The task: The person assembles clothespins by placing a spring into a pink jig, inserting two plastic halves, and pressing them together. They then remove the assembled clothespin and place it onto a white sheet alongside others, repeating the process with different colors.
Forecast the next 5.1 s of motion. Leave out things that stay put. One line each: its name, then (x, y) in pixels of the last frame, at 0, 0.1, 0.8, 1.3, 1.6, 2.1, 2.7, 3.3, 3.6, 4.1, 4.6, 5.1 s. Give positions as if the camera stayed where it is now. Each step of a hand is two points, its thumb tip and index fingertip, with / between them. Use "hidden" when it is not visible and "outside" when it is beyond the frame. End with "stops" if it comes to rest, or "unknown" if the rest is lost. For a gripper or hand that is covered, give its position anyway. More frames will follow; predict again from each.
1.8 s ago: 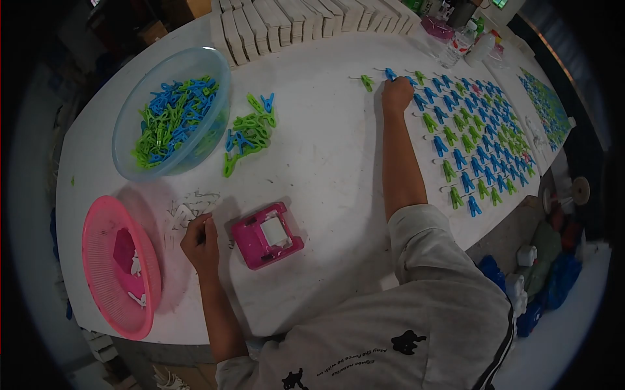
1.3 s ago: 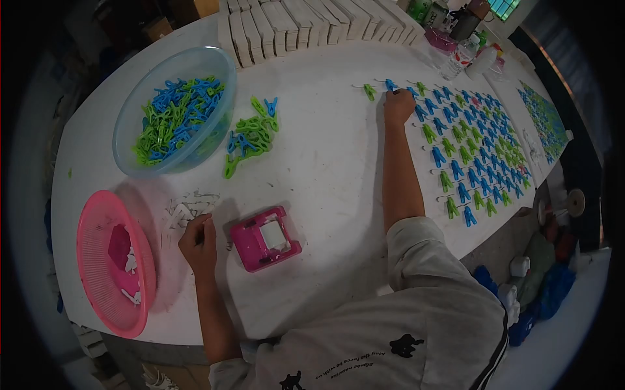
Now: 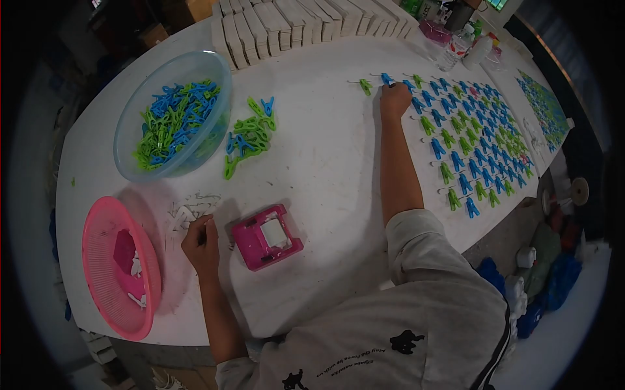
small white strip: hidden hidden hidden hidden hidden hidden hidden (233, 243) (244, 234) (251, 233) (254, 234) (257, 239)
left hand: (210, 221)/(210, 217) (210, 221)/(210, 217) (210, 222)/(210, 217) (211, 221)/(210, 217) (211, 221)/(210, 217) (192, 230)/(183, 220) (199, 238)/(192, 231) (243, 242)/(235, 233) (244, 246)/(237, 235) (247, 247)/(244, 239) (247, 247)/(245, 236) (244, 248)/(242, 242)
right hand: (386, 86)/(390, 91) (386, 86)/(390, 91) (366, 97)/(376, 96) (369, 94)/(376, 96) (372, 94)/(378, 97) (369, 96)/(377, 96) (363, 104)/(372, 97) (255, 238)/(239, 226) (269, 235)/(257, 228) (266, 234)/(258, 227) (267, 233)/(261, 228) (275, 232)/(262, 231)

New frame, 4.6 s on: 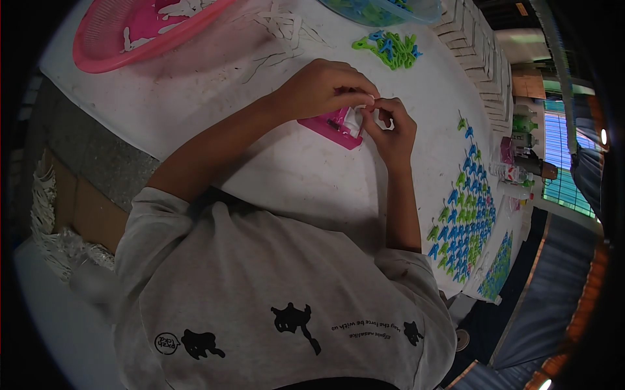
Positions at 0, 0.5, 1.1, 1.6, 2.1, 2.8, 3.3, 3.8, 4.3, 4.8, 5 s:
blue clothespin: hidden hidden hidden hidden hidden hidden (401, 52) (380, 94) stops
small white strip: (369, 101) (359, 106) (363, 113) (373, 109) (366, 96) (362, 83) (355, 69) (358, 89) stops
left hand: (365, 102)/(370, 94) (350, 99)/(351, 94) (349, 107)/(349, 103) (347, 110)/(348, 104) (351, 103)/(353, 96) (356, 77)/(351, 77) (351, 63)/(351, 58) (355, 80)/(359, 71) (352, 85)/(360, 77) stops
right hand: (364, 112)/(371, 104) (366, 118)/(367, 107) (371, 124)/(371, 116) (377, 111)/(384, 83) (359, 96)/(373, 69) (384, 64)/(404, 57) (395, 61)/(405, 58) (390, 113)/(387, 94) stops

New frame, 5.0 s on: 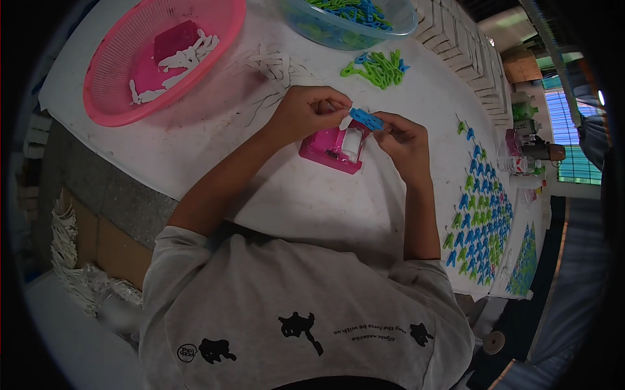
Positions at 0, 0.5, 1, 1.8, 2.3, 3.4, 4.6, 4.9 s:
blue clothespin: (366, 119) (367, 120) (368, 120) (364, 130) (368, 134) (376, 144) (441, 126) (448, 129)
small white strip: (346, 121) (346, 123) (346, 124) (336, 124) (335, 130) (348, 143) (432, 120) (446, 120)
left hand: (341, 115)/(346, 105) (343, 117)/(347, 109) (343, 118)/(346, 109) (343, 128)/(341, 117) (339, 127)/(339, 121) (328, 110)/(324, 108) (331, 111)/(328, 109) (332, 113)/(330, 108)
right hand: (376, 135)/(370, 117) (377, 136)/(371, 118) (372, 133)/(369, 117) (357, 134)/(360, 119) (362, 137)/(360, 124) (374, 149)/(370, 138) (439, 128)/(440, 129) (446, 128)/(446, 132)

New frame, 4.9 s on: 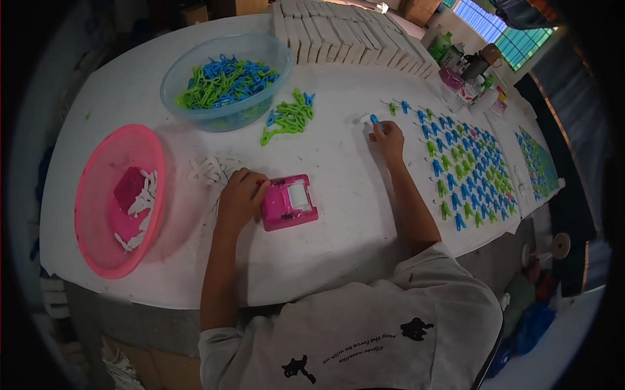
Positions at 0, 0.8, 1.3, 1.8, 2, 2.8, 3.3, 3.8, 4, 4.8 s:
blue clothespin: (376, 122) (373, 100) stops
small white strip: (365, 119) (366, 95) (372, 93) (373, 92) (371, 93) (362, 98) (362, 98) hidden hidden hidden
small white strip: hidden hidden hidden hidden hidden (220, 162) (281, 176) (295, 184) (292, 186) (289, 192)
left hand: (266, 185)/(263, 182) (268, 183)/(266, 180) (269, 183)/(267, 179) (268, 183)/(266, 180) (260, 180)/(257, 175) (223, 181)/(215, 172) (263, 184)/(263, 180) (285, 192)/(288, 186) (284, 191)/(288, 182) (279, 195)/(280, 188)
right hand: (374, 122)/(377, 125) (369, 99)/(376, 104) (375, 105)/(380, 109) (377, 103)/(382, 108) (376, 104)/(381, 108) (343, 116)/(346, 111) (302, 169)/(297, 159) (300, 189)/(295, 183) (298, 189)/(293, 184) (303, 192)/(296, 187)

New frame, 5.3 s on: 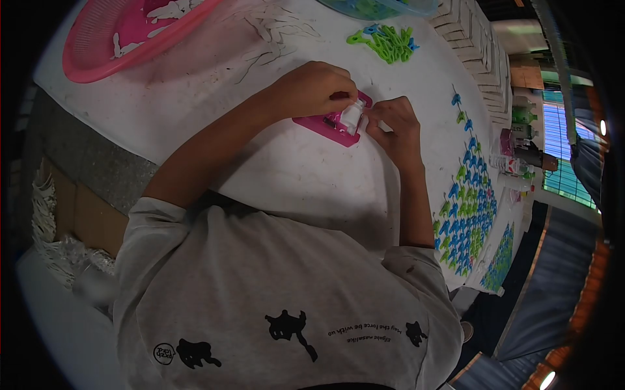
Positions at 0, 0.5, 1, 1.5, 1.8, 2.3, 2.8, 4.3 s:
green clothespin: hidden hidden hidden (366, 34) (384, 66) (373, 79) stops
small white strip: (360, 107) (374, 103) (369, 86) (346, 49) (343, 56) (351, 79) stops
left hand: (347, 102)/(348, 99) (348, 106)/(347, 102) (358, 95)/(359, 85) (340, 52)/(340, 47) (339, 51)/(342, 44) (350, 70)/(355, 62) stops
right hand: (370, 122)/(368, 112) (374, 106)/(370, 88) (371, 91)/(379, 66) (371, 40)/(372, 31) (387, 72)/(386, 66) (375, 89)/(376, 77) (374, 87)/(376, 75) (372, 85)/(373, 73)

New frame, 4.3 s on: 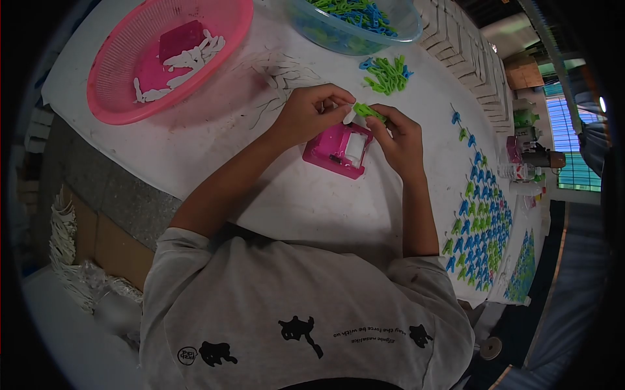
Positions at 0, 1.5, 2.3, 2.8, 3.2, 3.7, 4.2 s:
green clothespin: (369, 112) (372, 140) (371, 144) (375, 150) (382, 155) (392, 153) (441, 148)
small white strip: (350, 116) (361, 131) (355, 138) (360, 148) (368, 153) (378, 148) (432, 140)
left hand: (345, 111)/(350, 102) (349, 137)/(350, 128) (330, 117)/(338, 110) (329, 117)/(337, 110) (330, 117)/(337, 110) (335, 117)/(340, 110) (341, 119)/(344, 113)
right hand: (368, 121)/(369, 109) (363, 144)/(367, 130) (366, 150)/(365, 136) (374, 155)/(369, 142) (380, 160)/(379, 150) (393, 156)/(395, 148) (442, 147)/(440, 146)

